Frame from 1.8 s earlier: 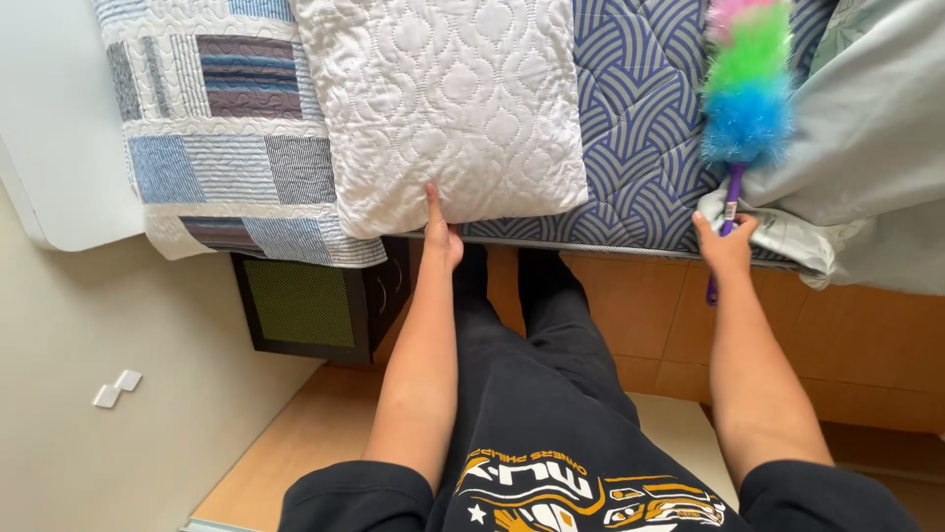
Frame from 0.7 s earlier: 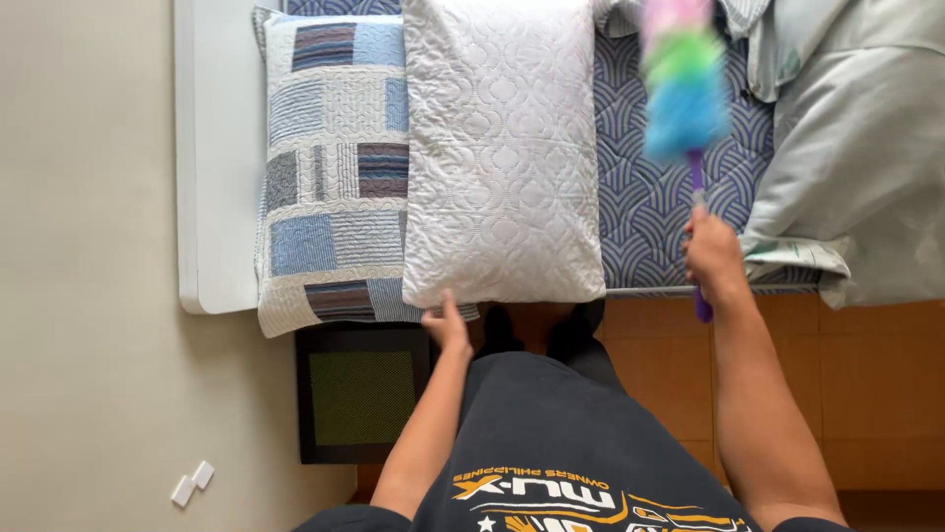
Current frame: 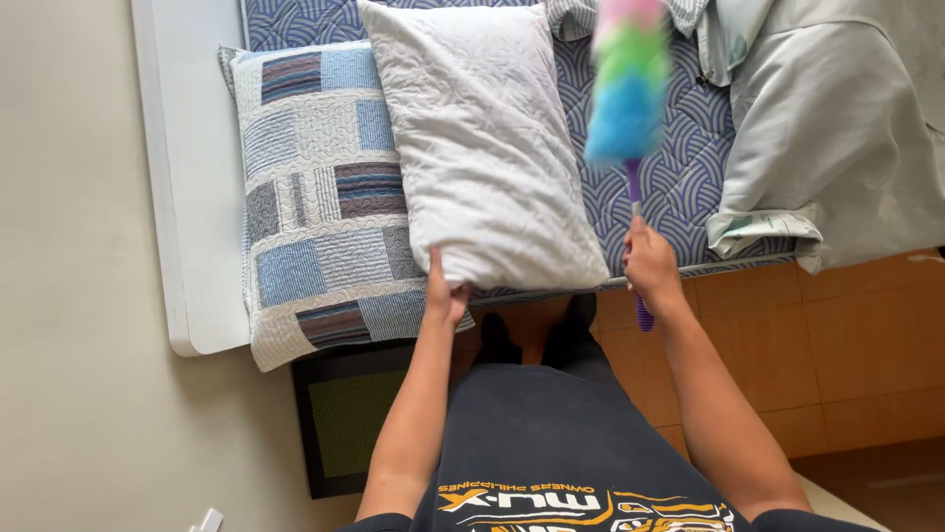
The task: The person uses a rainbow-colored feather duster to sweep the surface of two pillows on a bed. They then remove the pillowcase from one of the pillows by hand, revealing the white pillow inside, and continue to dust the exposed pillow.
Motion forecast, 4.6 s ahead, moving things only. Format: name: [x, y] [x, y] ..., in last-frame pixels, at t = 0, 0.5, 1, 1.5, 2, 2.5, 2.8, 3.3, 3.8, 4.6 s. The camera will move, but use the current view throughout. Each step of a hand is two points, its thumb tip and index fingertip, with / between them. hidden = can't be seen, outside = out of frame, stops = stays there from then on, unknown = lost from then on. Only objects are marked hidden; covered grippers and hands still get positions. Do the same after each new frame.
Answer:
rainbow feather duster: [631, 62] [618, 256] [409, 224] [395, 128] [610, 29] [399, 154] [604, 84] [515, 126] [481, 285] [475, 277]
left hand: [432, 249]/[454, 248] [430, 264]/[451, 265] [415, 285]/[419, 300] [417, 299]/[417, 306] [423, 299]/[423, 309] [425, 302]/[423, 310] [430, 301]/[438, 301] [408, 299]/[421, 295] [411, 305]/[424, 300] [421, 314]/[426, 308]
right hand: [640, 222]/[628, 248] [642, 356]/[643, 373] [562, 276]/[573, 283] [513, 225]/[525, 236] [634, 116]/[647, 130] [556, 187]/[569, 196] [621, 190]/[626, 211] [601, 267]/[604, 285] [550, 353]/[553, 336] [523, 298]/[520, 287]

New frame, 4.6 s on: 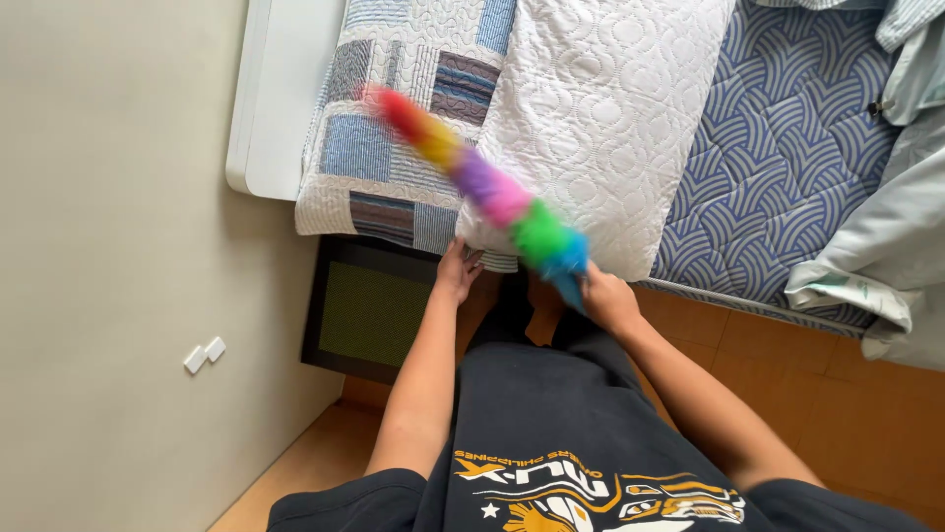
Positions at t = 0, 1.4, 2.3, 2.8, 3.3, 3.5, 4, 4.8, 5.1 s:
rainbow feather duster: [536, 232] [534, 241] [622, 234] [610, 226] [640, 126] [614, 121] [612, 89] [790, 173] [697, 235]
white quilted pillow: [598, 103] [592, 122] [621, 104] [621, 101] [613, 97] [625, 83] [637, 77] [611, 109] [598, 123]
left hand: [458, 237]/[464, 232] [487, 205]/[493, 202] [491, 181]/[520, 174] [482, 209]/[503, 205] [491, 236]/[491, 257] [495, 237]/[492, 257] [500, 226]/[475, 209] [497, 226]/[468, 226] [487, 226]/[473, 234]
right hand: [573, 278]/[575, 264] [588, 274]/[592, 268] [637, 301]/[632, 311] [646, 292]/[645, 292] [670, 183]/[676, 188] [687, 146]/[689, 154] [704, 101]/[703, 107] [729, 229]/[703, 257] [696, 276]/[685, 301]

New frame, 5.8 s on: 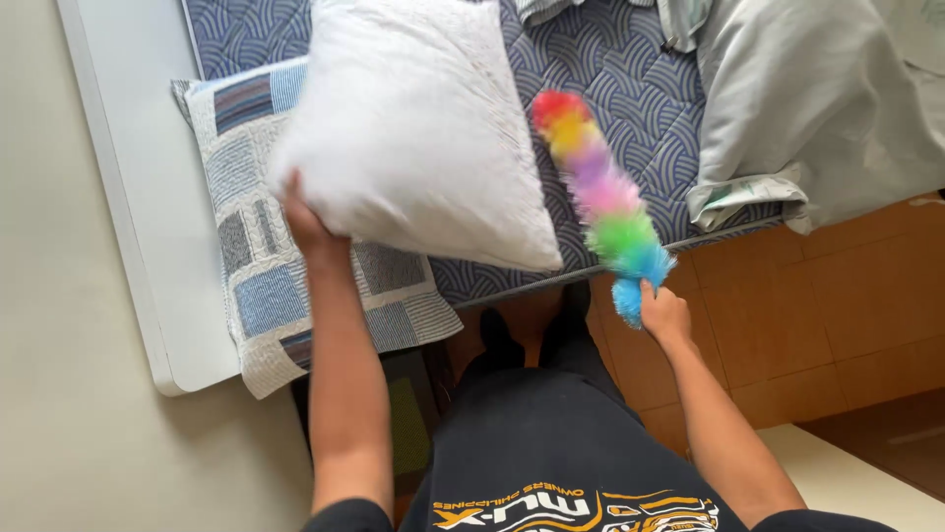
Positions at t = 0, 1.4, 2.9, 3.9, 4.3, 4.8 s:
rainbow feather duster: [622, 236] [616, 170] [496, 313] [465, 117] [456, 30] outside
white quilted pillow: [413, 130] [487, 164] [480, 142] [453, 152] [456, 135] [470, 125]
left hand: [315, 177]/[330, 161] [447, 274]/[466, 253] [440, 283]/[453, 272] [434, 300]/[424, 303] [484, 279]/[450, 253] [482, 282]/[449, 256]
right hand: [645, 279]/[653, 298] [644, 232]/[641, 223] [578, 284]/[574, 281] [522, 153]/[530, 152] [507, 83]/[510, 87] [551, 17]/[559, 30]

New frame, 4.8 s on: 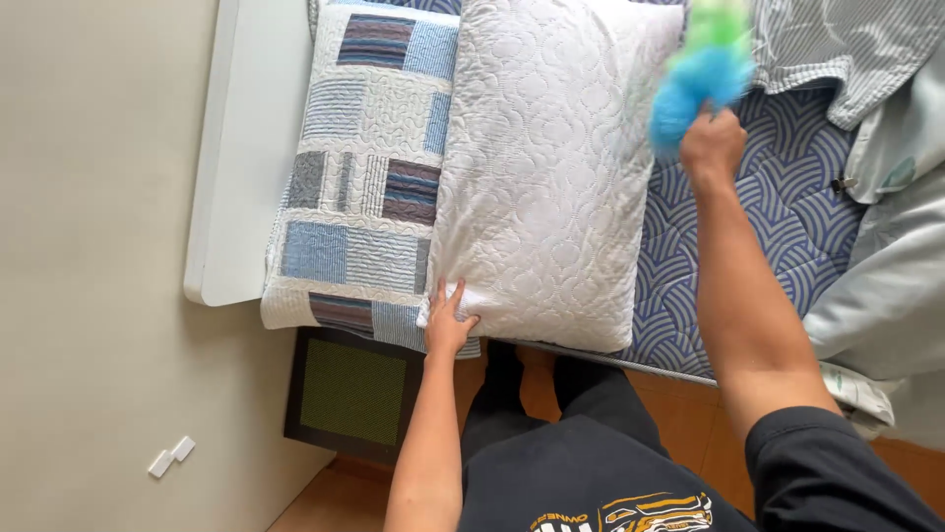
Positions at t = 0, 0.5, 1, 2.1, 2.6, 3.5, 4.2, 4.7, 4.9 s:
rainbow feather duster: [716, 33] [780, 41] [711, 123] [505, 106] [498, 160] [490, 333] [579, 352] [618, 353] [527, 348]
white quilted pillow: [551, 166] [543, 166] [548, 166] [556, 164] [563, 163] [557, 168] [550, 187] [533, 185] [557, 194]
left hand: [479, 322]/[463, 281] [476, 323]/[437, 290] [453, 309]/[446, 318] [460, 312]/[460, 320] [458, 306]/[465, 313] [446, 296]/[468, 295] [447, 298]/[454, 299] [436, 302]/[446, 299] [456, 305]/[471, 301]
right hand: [693, 112]/[695, 126] [713, 133]/[702, 151] [658, 187]/[644, 211] [519, 176]/[525, 200] [513, 239]/[521, 263] [524, 395]/[532, 399] [598, 394]/[596, 406] [597, 403]/[590, 424] [559, 407]/[558, 428]

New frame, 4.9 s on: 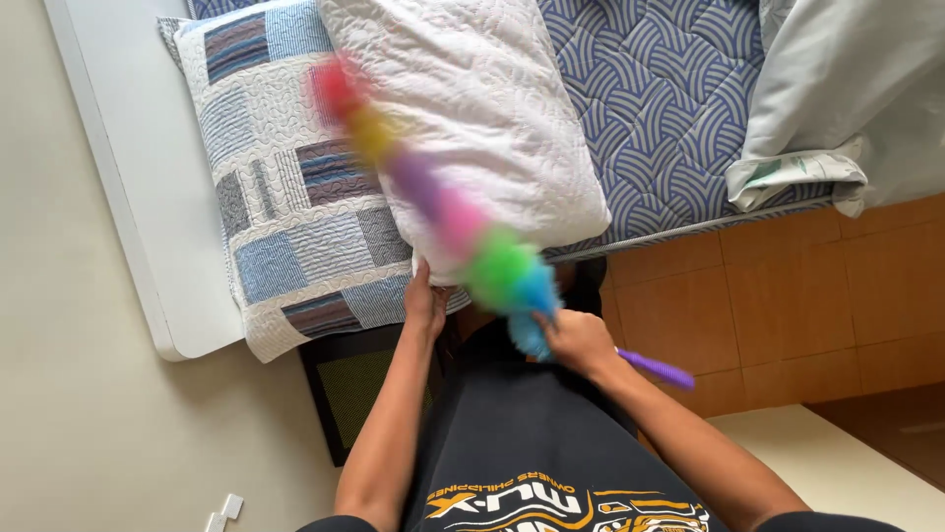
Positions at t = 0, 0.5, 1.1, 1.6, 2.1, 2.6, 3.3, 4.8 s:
rainbow feather duster: [498, 269] [619, 191] [530, 63] outside outside [599, 91] [561, 253] [550, 66]
white quilted pillow: [462, 118] [436, 129] [442, 124] [426, 118] [440, 127] [444, 131] [428, 124] [415, 108]
left hand: [419, 263]/[435, 256] [376, 281]/[391, 271] [405, 290]/[416, 296] [392, 299]/[401, 309] [396, 304]/[405, 312] [399, 309]/[411, 310] [389, 275]/[411, 260] [381, 173]/[345, 136]
right hand: [547, 307]/[560, 329] [620, 246]/[626, 276] [555, 128]/[577, 149] [517, 43]/[537, 58] [574, 32]/[597, 49] [618, 138]/[631, 163] [580, 306]/[593, 333] [489, 126]/[513, 113]

